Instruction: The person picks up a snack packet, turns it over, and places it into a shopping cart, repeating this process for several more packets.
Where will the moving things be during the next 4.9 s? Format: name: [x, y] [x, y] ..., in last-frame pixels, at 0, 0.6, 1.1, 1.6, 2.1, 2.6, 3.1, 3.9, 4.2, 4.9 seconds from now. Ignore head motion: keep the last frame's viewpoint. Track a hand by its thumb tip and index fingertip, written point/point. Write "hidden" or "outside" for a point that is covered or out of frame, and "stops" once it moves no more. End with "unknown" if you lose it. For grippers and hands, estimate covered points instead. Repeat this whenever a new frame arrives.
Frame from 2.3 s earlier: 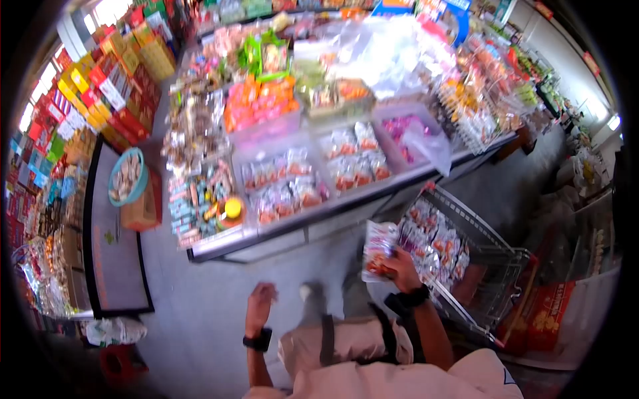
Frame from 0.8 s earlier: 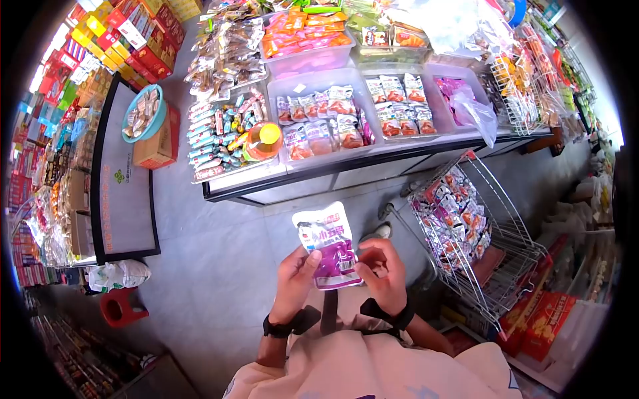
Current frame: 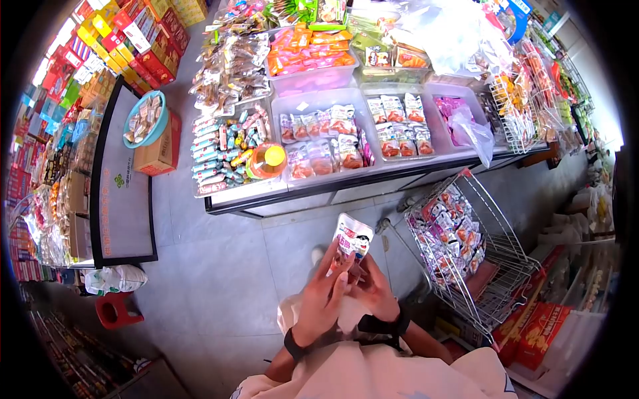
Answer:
white and purple snack packet: [350, 244] [357, 166] [319, 146] [318, 155] stops
white and purple snack packet: hidden hidden hidden hidden hidden hidden [426, 233] [459, 209] [402, 191] [323, 180]
left hand: [345, 274]/[350, 253] [326, 227]/[335, 223] [287, 275]/[289, 275] [270, 260]/[274, 260] [260, 263]/[263, 265] [277, 231]/[280, 233] [316, 267]/[319, 268] [331, 224]/[333, 225] [350, 190]/[353, 188] [311, 185]/[304, 172]
right hand: [345, 286]/[349, 252] [363, 169]/[362, 164] [326, 149]/[330, 146] [309, 160]/[311, 159] [322, 135]/[325, 137] [442, 254]/[441, 258] [428, 233]/[434, 230] [460, 208]/[461, 204] [408, 195]/[406, 185] [328, 196]/[332, 188]

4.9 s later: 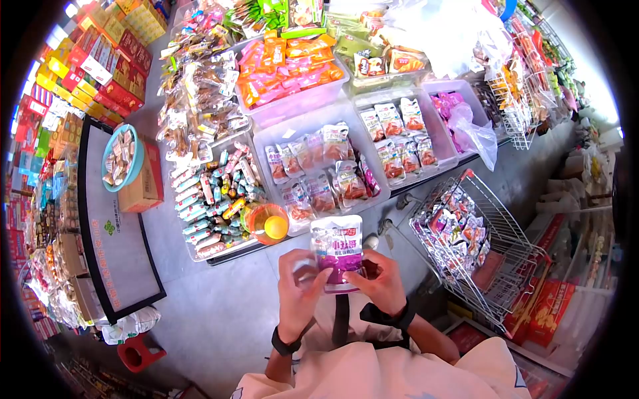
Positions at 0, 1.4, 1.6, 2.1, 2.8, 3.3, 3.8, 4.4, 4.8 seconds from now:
white and purple snack packet: [337, 253] [354, 220] [318, 192] [296, 196] [300, 199] [300, 199] [300, 199] [300, 199] hidden
white and purple snack packet: hidden hidden hidden hidden hidden [441, 233] [465, 227] [389, 243] [331, 247]
left hand: [328, 268]/[316, 253] [319, 271]/[320, 252] [292, 273]/[302, 266] [290, 300]/[292, 298] [309, 279]/[311, 279] [359, 293]/[358, 292] [367, 279]/[367, 276] [374, 260]/[370, 248] [316, 267]/[309, 259]
right hand: [347, 275]/[349, 260] [361, 226]/[357, 217] [328, 194]/[332, 191] [287, 197]/[290, 197] [465, 235]/[463, 238] [440, 231]/[446, 227] [473, 225]/[476, 225] [404, 247]/[409, 219] [346, 269]/[349, 250]

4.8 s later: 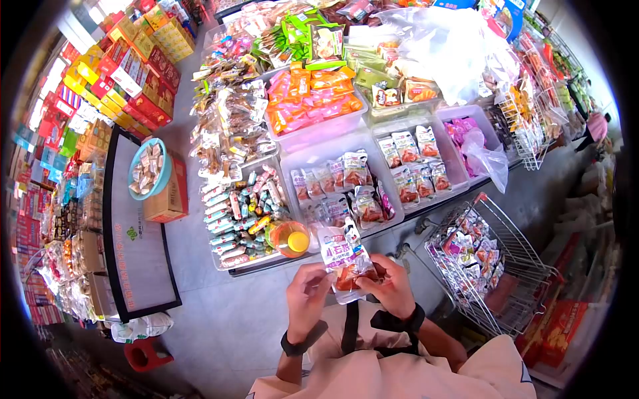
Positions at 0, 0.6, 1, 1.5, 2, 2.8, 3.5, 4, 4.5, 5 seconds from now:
white and purple snack packet: [345, 259] [305, 247] [310, 254] [348, 241] [316, 214] [316, 220] stops
white and purple snack packet: hidden hidden hidden hidden hidden hidden [442, 247] [484, 243] [383, 267] [337, 263]
left hand: [331, 276]/[325, 268] [302, 269]/[308, 257] [300, 267]/[307, 255] [341, 282]/[345, 259] [314, 282]/[321, 277] [345, 273]/[350, 272] [343, 337]/[347, 337] [374, 306]/[376, 304] [382, 284]/[380, 279] [322, 287]/[304, 259]
right hand: [357, 278]/[361, 262] [334, 295]/[324, 285] [336, 279]/[338, 259] [356, 244]/[353, 240] [324, 209]/[326, 209] [380, 212]/[383, 213] [440, 247]/[453, 242] [488, 238]/[490, 232] [396, 282]/[395, 258] [333, 281]/[339, 266]

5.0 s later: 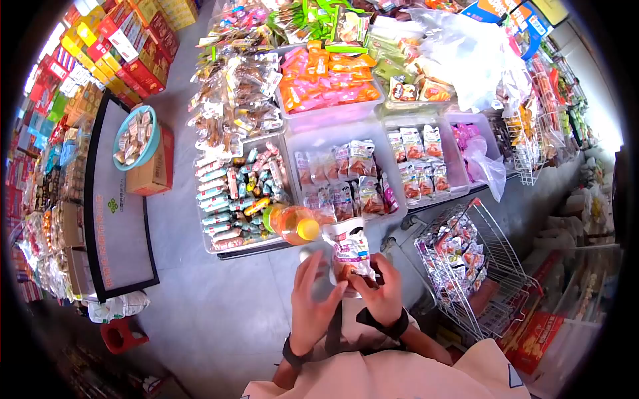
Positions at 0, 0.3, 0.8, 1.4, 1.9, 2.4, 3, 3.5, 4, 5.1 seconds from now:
white and purple snack packet: [349, 255] [321, 258] [338, 245] [396, 193] [365, 194] [368, 195] stops
white and purple snack packet: hidden hidden hidden hidden hidden hidden hidden [468, 250] [472, 244] [386, 249]
left hand: [339, 281]/[322, 250] [314, 265]/[322, 258] [335, 279]/[335, 243] [326, 286]/[339, 277] [304, 275]/[313, 269] [344, 280]/[353, 274] [375, 301]/[378, 301] [363, 324]/[365, 324] [366, 325]/[366, 323] [385, 253]/[382, 255]
right hand: [351, 275]/[358, 260] [332, 314]/[330, 284] [336, 287]/[338, 257] [397, 188]/[398, 176] [345, 196]/[349, 192] [374, 191]/[373, 192] [460, 261]/[460, 257] [468, 257]/[476, 252] [475, 243]/[477, 243] [400, 257]/[398, 247]

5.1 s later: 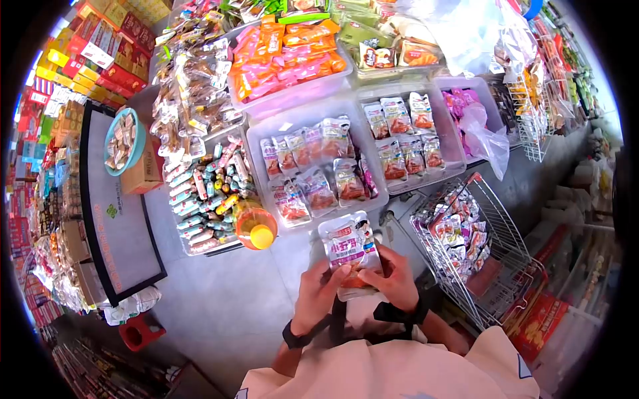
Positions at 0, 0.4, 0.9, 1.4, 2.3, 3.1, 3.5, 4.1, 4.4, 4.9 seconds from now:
white and purple snack packet: [350, 254] [340, 241] [316, 237] [362, 200] [355, 175] stops
white and olive-green snack packet: hidden hidden hidden hidden [468, 230] [468, 230] [468, 230] [454, 229] [416, 220] [379, 212]
left hand: [344, 264]/[345, 262] [342, 269]/[330, 234] [304, 241]/[307, 248] [343, 250]/[356, 227] [382, 248]/[385, 244] [463, 258]/[462, 258] [466, 265]/[466, 266] [467, 232]/[459, 219] [421, 230]/[416, 217] [369, 229]/[355, 204]
right hand: [362, 269]/[361, 256] [343, 269]/[349, 248] [344, 264]/[351, 237] [357, 213]/[353, 207] [342, 178]/[341, 179] [470, 208]/[466, 208] [456, 240]/[457, 238] [458, 267]/[459, 262] [449, 255]/[457, 247] [389, 236]/[395, 224]

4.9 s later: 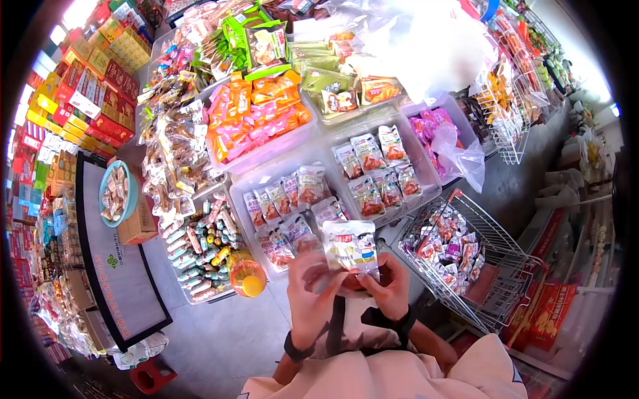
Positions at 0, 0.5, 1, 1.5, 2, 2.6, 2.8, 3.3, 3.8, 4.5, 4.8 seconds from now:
white and olive-green snack packet: [351, 254] [334, 241] [395, 211] [361, 195] [368, 197] stops
white and purple snack packet: hidden hidden hidden hidden hidden [450, 274] [450, 274] [446, 271] [461, 245] [286, 290] [283, 287]
left hand: [339, 273]/[325, 253] [318, 251]/[321, 261] [386, 222]/[392, 215] [363, 228]/[370, 230] [342, 266]/[348, 269] [309, 324]/[312, 326] [318, 338]/[317, 338] [340, 325]/[341, 326] [344, 299]/[346, 297] [280, 306]/[278, 297] [282, 311]/[280, 290]
right hand: [360, 276]/[364, 265] [343, 286]/[344, 265] [401, 206]/[401, 193] [368, 200]/[373, 189] [415, 224]/[415, 220] [452, 294]/[453, 297] [455, 276]/[453, 272] [449, 268]/[448, 266] [471, 250]/[473, 251] [305, 304]/[316, 297] [305, 312]/[303, 311]

